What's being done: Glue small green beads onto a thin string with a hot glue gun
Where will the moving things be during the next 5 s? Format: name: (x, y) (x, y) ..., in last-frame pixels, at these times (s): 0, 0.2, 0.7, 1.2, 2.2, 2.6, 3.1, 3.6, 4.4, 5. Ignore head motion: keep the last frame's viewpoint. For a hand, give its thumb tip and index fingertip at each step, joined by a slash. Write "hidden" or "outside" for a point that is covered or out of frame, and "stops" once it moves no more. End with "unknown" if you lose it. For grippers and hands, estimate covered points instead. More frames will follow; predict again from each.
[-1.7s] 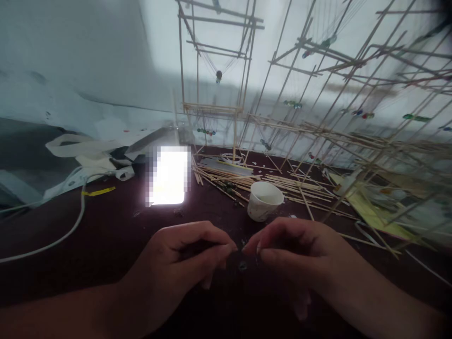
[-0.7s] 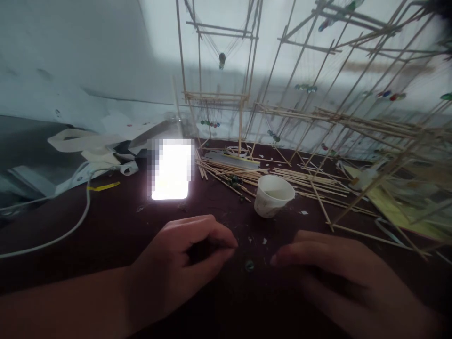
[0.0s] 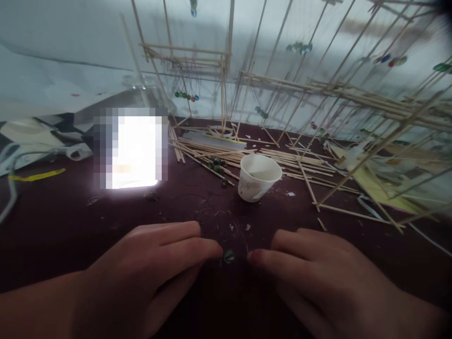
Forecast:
thin string: (242, 241) (242, 241) (241, 240) (238, 245) (236, 253) (236, 253) (236, 250) (239, 243) hidden hidden
left hand: (202, 251)/(224, 261) (200, 250)/(227, 258) (200, 250)/(225, 255) (198, 254)/(226, 262) (200, 254)/(226, 263) (206, 254)/(221, 268) (206, 257)/(217, 268) (201, 254)/(220, 258) (200, 246)/(212, 241) (220, 259)/(235, 239)
right hand: (285, 258)/(261, 276) (289, 266)/(261, 280) (288, 260)/(255, 268) (274, 263)/(243, 262) (267, 265)/(241, 260) (267, 268)/(243, 265) (270, 266)/(245, 264) (268, 263)/(248, 269) (293, 237)/(273, 202) (271, 256)/(255, 221)

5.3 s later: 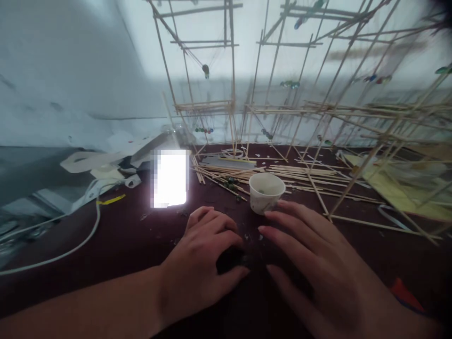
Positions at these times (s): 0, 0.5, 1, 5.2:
left hand: (241, 263)/(246, 255) (245, 254)/(246, 250) (248, 257)/(248, 254) unknown
right hand: (278, 260)/(260, 232) (282, 256)/(263, 231) (263, 278)/(245, 239) unknown

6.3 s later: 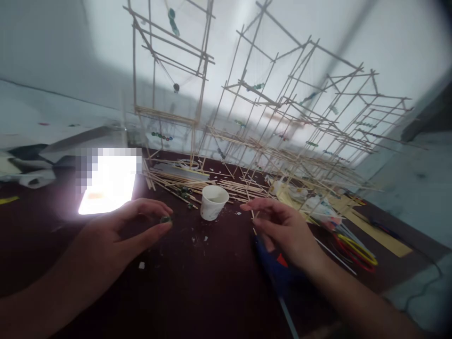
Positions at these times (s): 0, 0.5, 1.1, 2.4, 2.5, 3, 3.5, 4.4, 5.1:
green glass bead: (165, 219) (167, 225) (178, 238) (182, 249) (180, 249) (183, 252) (183, 253) (197, 244) (197, 247)
left hand: (170, 221)/(161, 215) (174, 229)/(164, 223) (184, 241)/(176, 242) (186, 256)/(181, 249) (186, 257)/(181, 251) (187, 263)/(183, 256) (184, 260)/(181, 257) (152, 201)/(154, 195) (157, 218)/(164, 203)
right hand: (250, 221)/(245, 208) (234, 220)/(233, 201) (205, 245)/(203, 210) (189, 261)/(178, 241) (185, 263)/(171, 238) (186, 273)/(167, 234) (187, 255)/(179, 254) (199, 242)/(194, 248) (201, 243)/(194, 250)

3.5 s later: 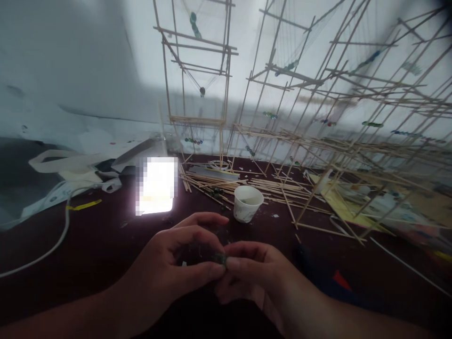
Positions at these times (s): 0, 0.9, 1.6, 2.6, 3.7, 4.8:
green glass bead: (221, 259) (234, 250) (234, 253) (235, 255) stops
left hand: (223, 266)/(219, 262) (189, 202)/(191, 196) (195, 219)/(199, 204) (199, 222)/(203, 217) (195, 211)/(199, 191) (197, 214)/(200, 206)
right hand: (226, 264)/(217, 258) (237, 250)/(231, 252) (238, 251)/(232, 254) (239, 252)/(232, 257) (241, 254)/(233, 257) (241, 255)/(232, 260)

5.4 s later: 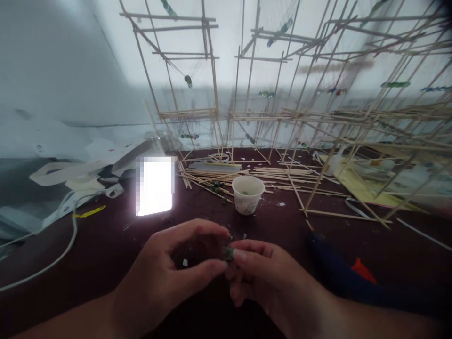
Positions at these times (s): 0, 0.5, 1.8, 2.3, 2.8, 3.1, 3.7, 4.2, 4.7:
green glass bead: (227, 254) (225, 256) (226, 256) (226, 259) (225, 259) (227, 258) (227, 258) (226, 263) (211, 244)
left hand: (225, 257)/(227, 236) (227, 262)/(230, 256) (225, 255)/(228, 245) (221, 256)/(225, 263) (215, 252)/(225, 245) (213, 259)/(227, 252) (207, 261)/(231, 253) (217, 260)/(228, 263) (211, 247)/(211, 242)
right hand: (229, 252)/(224, 257) (227, 255)/(221, 269) (228, 257)/(220, 264) (227, 262)/(218, 269) (228, 257)/(218, 266) (230, 254)/(219, 268) (231, 251)/(220, 268) (227, 256)/(217, 272) (227, 260)/(221, 259)

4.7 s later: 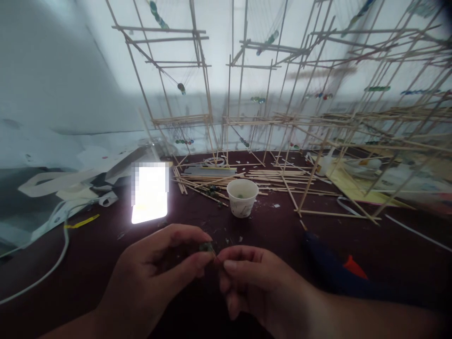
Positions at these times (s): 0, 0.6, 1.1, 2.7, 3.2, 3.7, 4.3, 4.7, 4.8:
green glass bead: (206, 249) (178, 215) hidden hidden hidden hidden hidden hidden hidden
left hand: (206, 252)/(206, 247) (180, 211)/(178, 214) unknown
right hand: (221, 264)/(217, 264) (218, 285)/(210, 272) (218, 307)/(203, 292) (217, 309)/(206, 300) (218, 306)/(207, 298) (219, 304)/(207, 296) (238, 260)/(230, 235) (225, 278)/(220, 252) (220, 282)/(221, 268)

